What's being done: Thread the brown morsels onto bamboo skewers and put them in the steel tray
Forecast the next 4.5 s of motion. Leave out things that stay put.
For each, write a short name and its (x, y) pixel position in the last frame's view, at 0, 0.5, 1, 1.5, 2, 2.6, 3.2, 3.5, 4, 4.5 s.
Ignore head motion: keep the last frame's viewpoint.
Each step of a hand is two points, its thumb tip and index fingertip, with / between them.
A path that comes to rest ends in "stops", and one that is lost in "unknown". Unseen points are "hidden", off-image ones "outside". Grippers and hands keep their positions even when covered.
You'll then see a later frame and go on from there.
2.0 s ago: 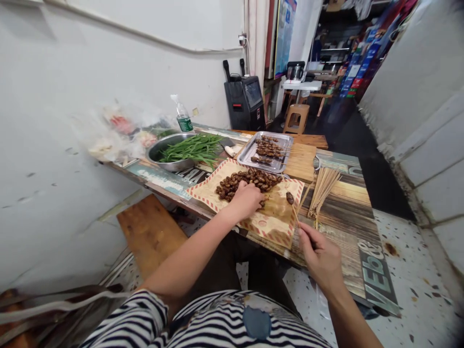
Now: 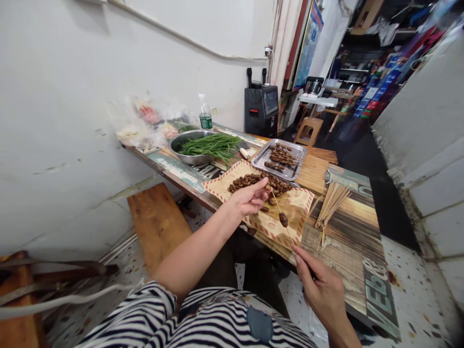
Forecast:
brown morsel: (269, 187) (270, 188) (272, 191) (275, 193) (277, 190) (275, 195) (277, 198) (279, 190) (276, 197) (277, 198)
left hand: (266, 180)/(266, 186) (269, 181)/(267, 187) (274, 183)/(269, 189) (278, 187)/(273, 191) (275, 181)/(271, 189) (275, 189)/(273, 187) (276, 191)/(274, 192) (272, 184)/(276, 187) (272, 192)/(274, 190) (272, 195)/(272, 196)

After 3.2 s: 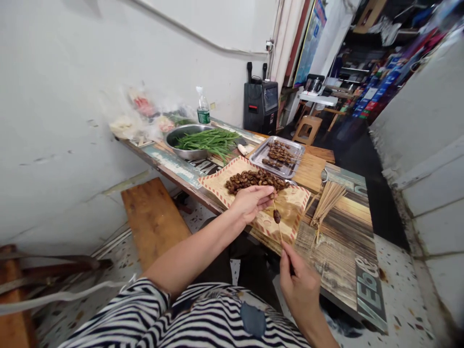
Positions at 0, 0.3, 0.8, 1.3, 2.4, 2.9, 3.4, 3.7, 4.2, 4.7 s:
bamboo skewer: (278, 223) (283, 220) (282, 224) (284, 224) (285, 232) (287, 232) (286, 229) (284, 228) (282, 227) (287, 224)
brown morsel: (277, 217) (282, 213) (280, 218) (283, 219) (284, 228) (285, 227) (283, 223) (282, 224) (280, 220) (284, 210)
brown morsel: (273, 195) (276, 188) (272, 194) (274, 196) (273, 203) (277, 203) (276, 201) (275, 202) (275, 203) (282, 203)
left hand: (272, 188)/(271, 189) (269, 181)/(273, 184) (269, 189)/(271, 187) (268, 192)/(269, 193) (272, 198)/(272, 195) (274, 197)/(274, 198) (274, 195)/(274, 195) (272, 194)/(274, 194) (273, 195)/(275, 196) (280, 202)/(283, 204)
right hand: (285, 255)/(281, 243) (289, 253)/(285, 240) (292, 258)/(287, 243) (293, 259)/(289, 242) (301, 271)/(294, 253) (302, 273)/(295, 253) (298, 269)/(292, 250) (296, 270)/(291, 251) (292, 265)/(287, 249) (291, 252)/(287, 239)

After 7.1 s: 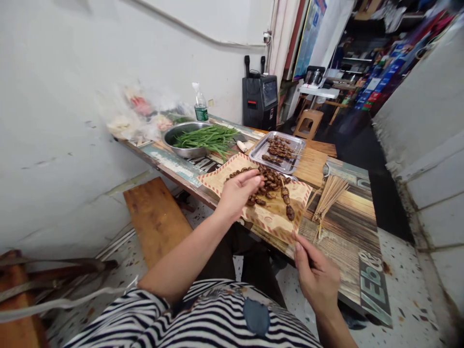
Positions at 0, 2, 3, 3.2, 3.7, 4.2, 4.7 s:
bamboo skewer: (290, 213) hidden (297, 216) (296, 218) (289, 215) (289, 218) (290, 223)
brown morsel: (290, 213) hidden (296, 213) (295, 215) (290, 218) (290, 221) (291, 225)
brown morsel: (286, 195) hidden (291, 196) (291, 198) (285, 202) (285, 204) (285, 208)
brown morsel: hidden hidden hidden (270, 176) (274, 178) (278, 185) (276, 184)

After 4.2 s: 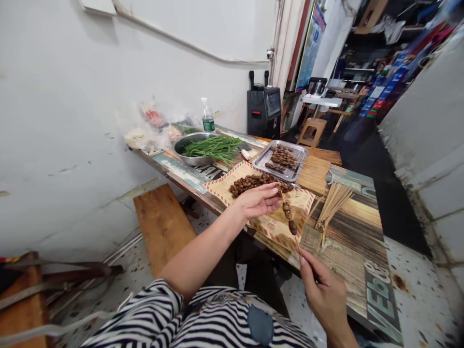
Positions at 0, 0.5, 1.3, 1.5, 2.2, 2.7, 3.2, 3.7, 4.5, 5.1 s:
right hand: (303, 263)/(298, 250) (306, 268)/(299, 255) (305, 269)/(298, 255) (304, 269)/(298, 254) (305, 268)/(298, 254) (305, 270)/(298, 255) stops

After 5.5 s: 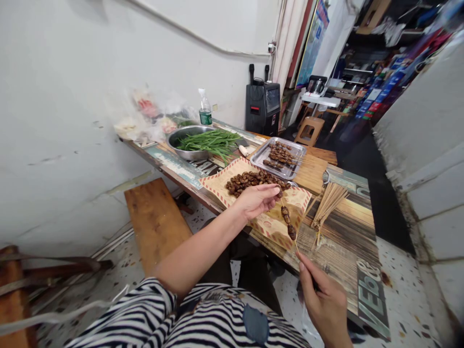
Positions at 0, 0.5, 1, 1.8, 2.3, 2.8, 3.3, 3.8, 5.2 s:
bamboo skewer: (291, 230) (290, 227) (290, 226) (293, 217) (290, 223) (287, 221) (284, 224) stops
brown morsel: (291, 232) (290, 227) (290, 228) (293, 219) (290, 222) (288, 223) (285, 226) stops
brown morsel: (286, 215) (285, 211) (285, 211) (290, 202) (288, 209) (284, 207) (281, 209) stops
brown morsel: (280, 193) (282, 196) (282, 195) (288, 188) (287, 200) (281, 194) (278, 195) stops
left hand: (280, 191)/(278, 187) (283, 195)/(282, 190) (281, 192)/(280, 189) (287, 197)/(287, 197) (289, 201)/(287, 204) (282, 189)/(283, 195) (277, 189)/(277, 189) (277, 191)/(275, 188) (281, 196)/(278, 191)
right hand: (303, 270)/(297, 254) (301, 264)/(295, 250) (300, 265)/(295, 250) (298, 255)/(296, 242) (296, 256)/(292, 243) (296, 259)/(292, 245) (295, 262)/(291, 248) (292, 261)/(289, 246) (291, 257)/(285, 252)

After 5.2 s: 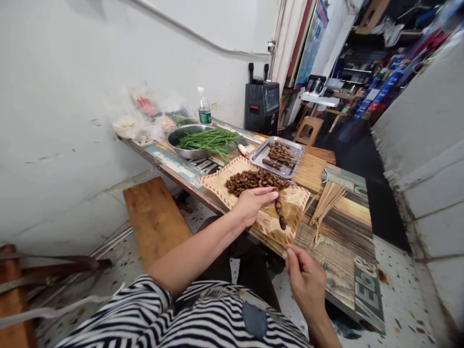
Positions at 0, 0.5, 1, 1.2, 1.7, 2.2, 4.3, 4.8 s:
bamboo skewer: (282, 221) (285, 216) (287, 214) (288, 212) (286, 171) (281, 164) (278, 166) (278, 166)
brown morsel: (283, 222) (286, 219) (288, 217) (289, 216) (278, 166) (279, 166) hidden hidden
brown morsel: (279, 208) (283, 203) (284, 202) (284, 202) (271, 163) (272, 163) hidden hidden
brown morsel: (277, 196) (280, 191) (282, 191) (282, 190) (265, 160) (265, 161) hidden hidden
left hand: (280, 194)/(277, 189) (272, 189)/(270, 181) (259, 186)/(257, 175) (252, 186)/(250, 175) (244, 187)/(243, 176) (242, 190)/(243, 177) (263, 195)/(267, 194) (266, 195)/(275, 192)
right hand: (290, 254)/(284, 249) (293, 252)/(288, 243) (295, 249)/(291, 240) (297, 248)/(293, 239) (306, 174)/(306, 178) (289, 166)/(293, 167) (316, 200)/(312, 194) (310, 203)/(305, 196)

